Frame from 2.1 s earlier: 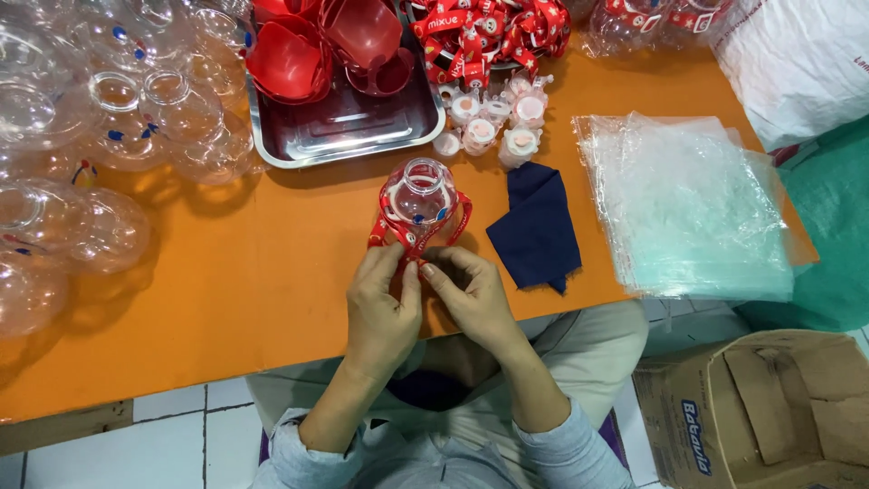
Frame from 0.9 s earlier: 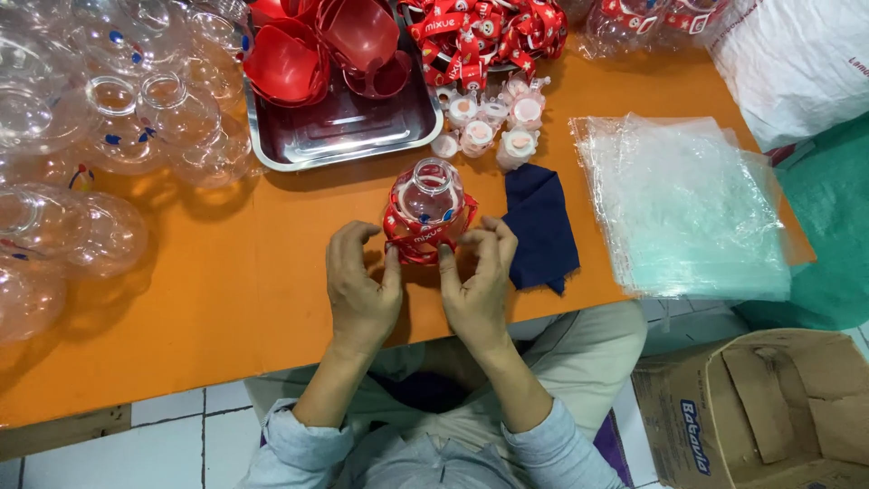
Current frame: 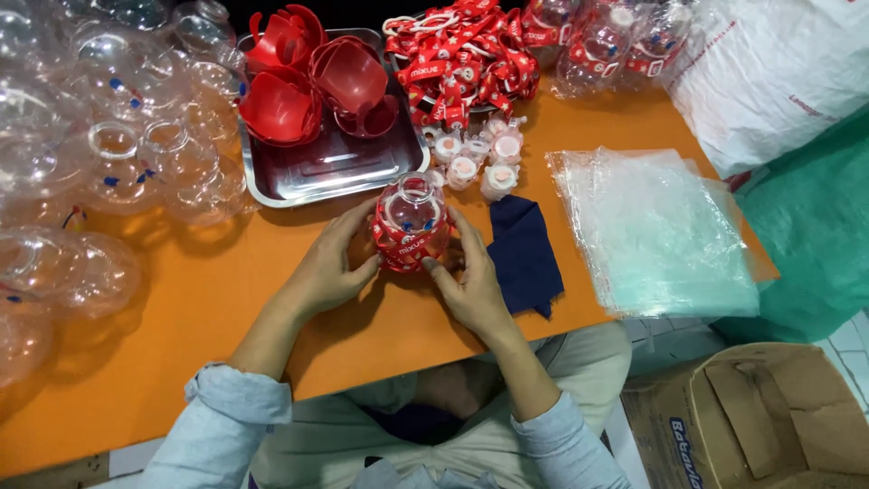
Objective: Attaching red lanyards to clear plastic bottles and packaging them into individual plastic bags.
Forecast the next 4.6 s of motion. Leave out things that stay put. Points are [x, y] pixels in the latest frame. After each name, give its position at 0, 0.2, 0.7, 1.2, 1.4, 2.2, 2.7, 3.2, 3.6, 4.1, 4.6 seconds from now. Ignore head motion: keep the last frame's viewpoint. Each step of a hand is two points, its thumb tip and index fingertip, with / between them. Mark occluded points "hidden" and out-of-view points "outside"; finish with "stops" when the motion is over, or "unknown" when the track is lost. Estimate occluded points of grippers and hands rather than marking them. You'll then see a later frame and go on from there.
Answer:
clear bottle with red lanyard: [410, 225] [406, 223] [403, 219] [402, 222] [401, 219] [394, 224] stops
white and pink bottle cap: hidden hidden hidden hidden hidden hidden hidden hidden [423, 161] [383, 182] [386, 187]
left hand: [380, 263]/[381, 200] [376, 259]/[374, 192] [376, 261]/[366, 194] [424, 267]/[374, 191] [425, 267]/[373, 193] [419, 269]/[384, 188] [415, 271]/[381, 191] stops
right hand: [423, 260]/[450, 207] [418, 258]/[445, 206] [400, 275]/[442, 204] [408, 264]/[441, 203] [415, 261]/[441, 206] [445, 242]/[443, 217] [466, 186]/[468, 170] [471, 168]/[474, 167] [434, 173]/[438, 175] [398, 197]/[397, 195] [399, 204]/[398, 198]

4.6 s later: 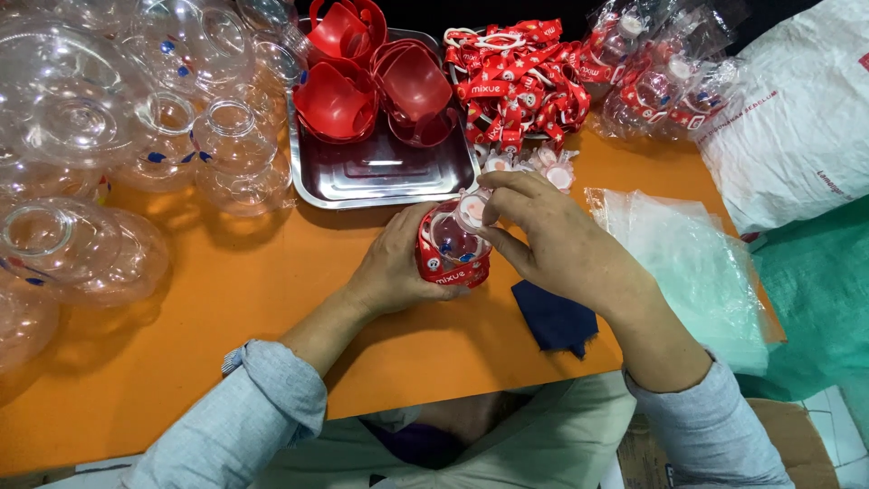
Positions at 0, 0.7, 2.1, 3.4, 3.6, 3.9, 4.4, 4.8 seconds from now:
clear bottle with red lanyard: [454, 246] [452, 246] [456, 241] [455, 237] [455, 241] [453, 240] [451, 243] [471, 229]
white and pink bottle cap: [474, 211] [474, 214] [474, 212] [466, 202] [467, 207] [467, 205] [468, 208] [496, 192]
left hand: [469, 293]/[448, 206] [465, 293]/[452, 206] [466, 294]/[448, 206] [477, 291]/[452, 206] [483, 296]/[454, 212] [480, 293]/[449, 211] [468, 296]/[426, 198] [475, 280]/[457, 220]
right hand: [485, 231]/[486, 225] [453, 241]/[483, 190] [457, 246]/[512, 155] [478, 300]/[514, 249] [481, 303]/[511, 253] [478, 300]/[508, 249] [478, 291]/[505, 243] [530, 290]/[542, 253]

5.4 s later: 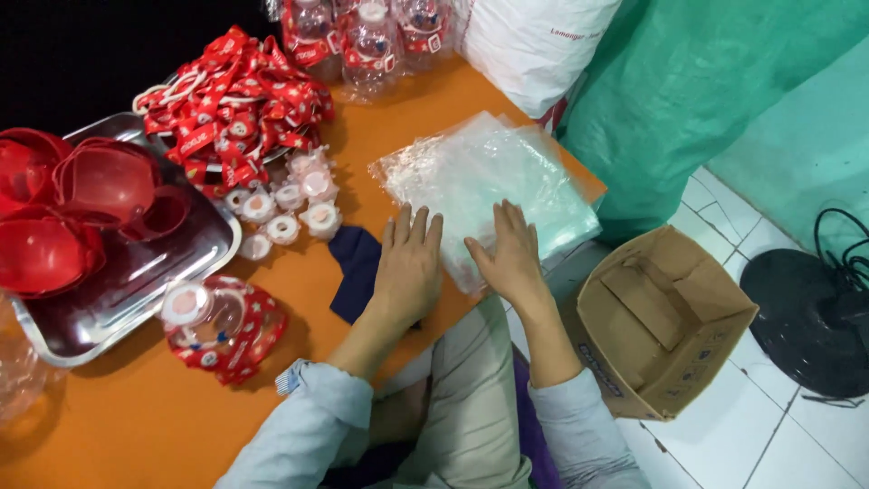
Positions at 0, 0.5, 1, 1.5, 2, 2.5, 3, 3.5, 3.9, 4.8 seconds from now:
clear plastic bag: [482, 197] [471, 205] [470, 227] [419, 298] [346, 421] outside outside outside outside [305, 463]
left hand: [428, 263]/[437, 221] [435, 244]/[438, 234] [425, 236]/[436, 220] [316, 292]/[299, 256] [283, 475]/[191, 440] outside outside outside outside outside
right hand: [465, 242]/[493, 212] [484, 239]/[482, 230] [489, 243]/[493, 225] [503, 268]/[500, 255] [440, 326]/[431, 328] [394, 408]/[383, 407] [380, 432]/[372, 430] [378, 427]/[369, 425] [387, 403]/[376, 405] [372, 398]/[364, 400]

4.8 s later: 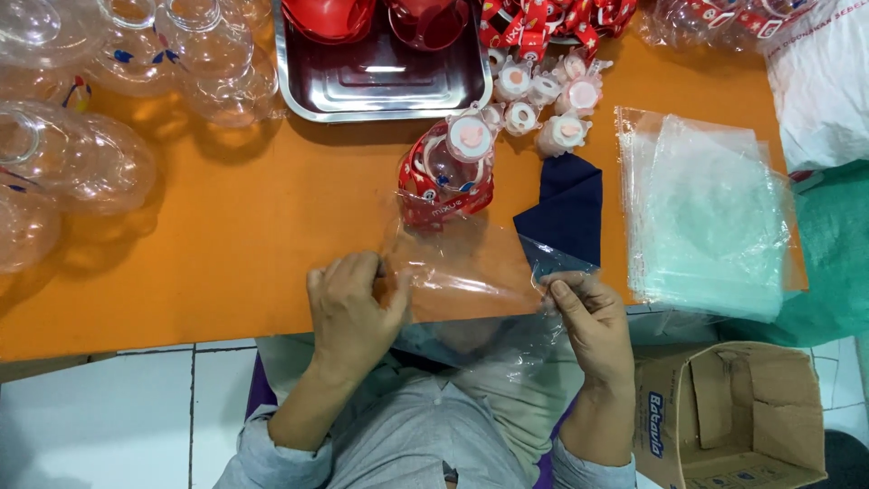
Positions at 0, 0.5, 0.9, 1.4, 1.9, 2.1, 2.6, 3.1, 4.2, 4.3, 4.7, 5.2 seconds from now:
clear bottle with red lanyard: [447, 171] [447, 171] [447, 171] [447, 171] [447, 171] [447, 171] [471, 167] [495, 169] [498, 170] [498, 169] [498, 168] [494, 162]
white and pink bottle cap: [468, 137] [468, 137] [468, 137] [468, 137] [468, 137] [468, 137] [492, 130] [525, 134] [526, 133] [527, 133] [527, 132] [521, 125]
clear plastic bag: [472, 292] [469, 310] [461, 300] [360, 265] [328, 260] [328, 260] [367, 242] [385, 240] stops
left hand: [411, 270]/[385, 284] [353, 279]/[358, 279] [349, 256]/[351, 261] [243, 246]/[247, 257] [226, 219]/[185, 206] [319, 252]/[272, 216] [383, 236]/[356, 191] [450, 221]/[439, 178] [485, 222]/[480, 123] [486, 224]/[483, 123] [497, 231]/[481, 122] [490, 221]/[477, 118]
right hand: [556, 284]/[543, 281] [562, 281]/[553, 278] [562, 269]/[552, 265] [554, 265]/[579, 226] [438, 236]/[541, 162] [415, 218]/[554, 145] [428, 198]/[543, 101] [452, 208]/[551, 118] [498, 225]/[501, 218] [500, 226]/[501, 218] [498, 229]/[516, 202] [513, 217]/[509, 207]

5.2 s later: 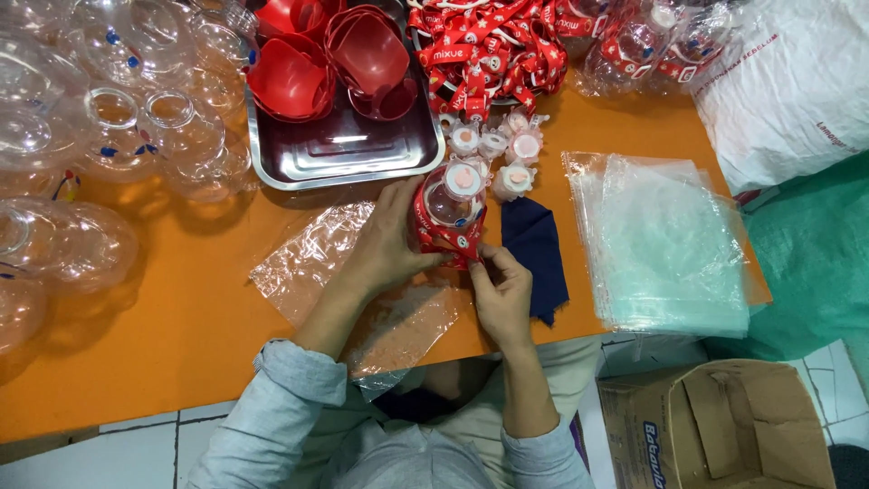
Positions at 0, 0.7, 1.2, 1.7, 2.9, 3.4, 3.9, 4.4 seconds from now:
clear bottle with red lanyard: [448, 212] [450, 208] [447, 210] [445, 219] [439, 219] [441, 218] [435, 220] [453, 241]
white and pink bottle cap: [463, 179] [467, 178] [459, 184] [457, 186] [436, 172] [431, 167] [414, 152] [464, 168]
left hand: [448, 266]/[425, 176] [470, 266]/[426, 178] [456, 263]/[425, 177] [460, 273]/[430, 175] [453, 271]/[435, 189] [449, 269]/[438, 203] [436, 263]/[440, 205] [417, 235]/[448, 212]
right hand: [470, 260]/[465, 252] [469, 259]/[464, 250] [470, 252]/[475, 227] [473, 266]/[454, 266] [479, 276]/[471, 275] [485, 267]/[490, 257] [462, 281]/[476, 230] [452, 310]/[463, 233]

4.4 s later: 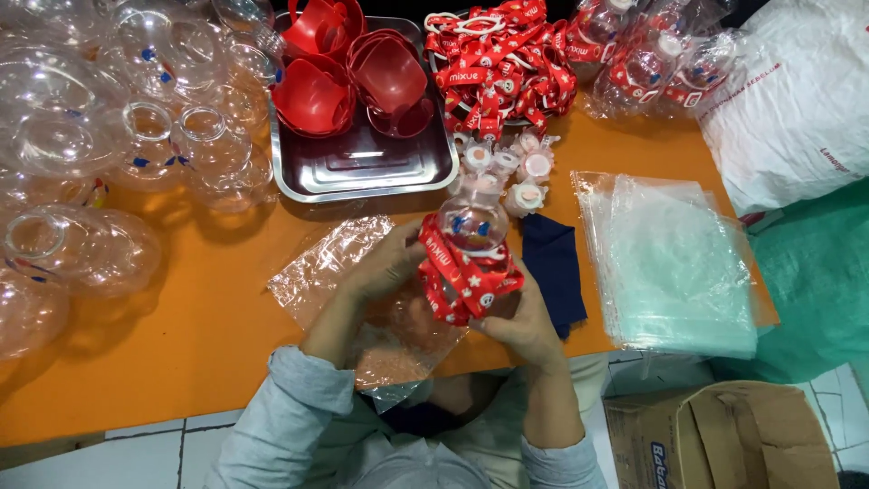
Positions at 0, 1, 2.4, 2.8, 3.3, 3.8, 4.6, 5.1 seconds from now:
clear bottle with red lanyard: [467, 257] [495, 251] [477, 285] [475, 291] [473, 297] [596, 252] [511, 248] [483, 260]
white and pink bottle cap: [481, 187] [539, 210] [527, 233] [520, 241] [520, 249] [654, 148] [555, 163] [517, 178]
clear plastic bag: [369, 306] [369, 306] [376, 306] [372, 304] [368, 311] [405, 314] [408, 361] [381, 360]
left hand: [433, 251]/[462, 229] [476, 317]/[474, 225] [349, 274]/[321, 237] [341, 268]/[328, 255] [330, 262]/[321, 256] [421, 274]/[445, 264] [453, 320]/[457, 326] [453, 342]/[450, 342]
right hand: [464, 325]/[477, 250] [478, 311]/[515, 234] [464, 337]/[487, 270] [462, 345]/[481, 277] [461, 351]/[476, 285] [533, 350]/[535, 271] [522, 312]/[514, 222] [477, 316]/[481, 226]

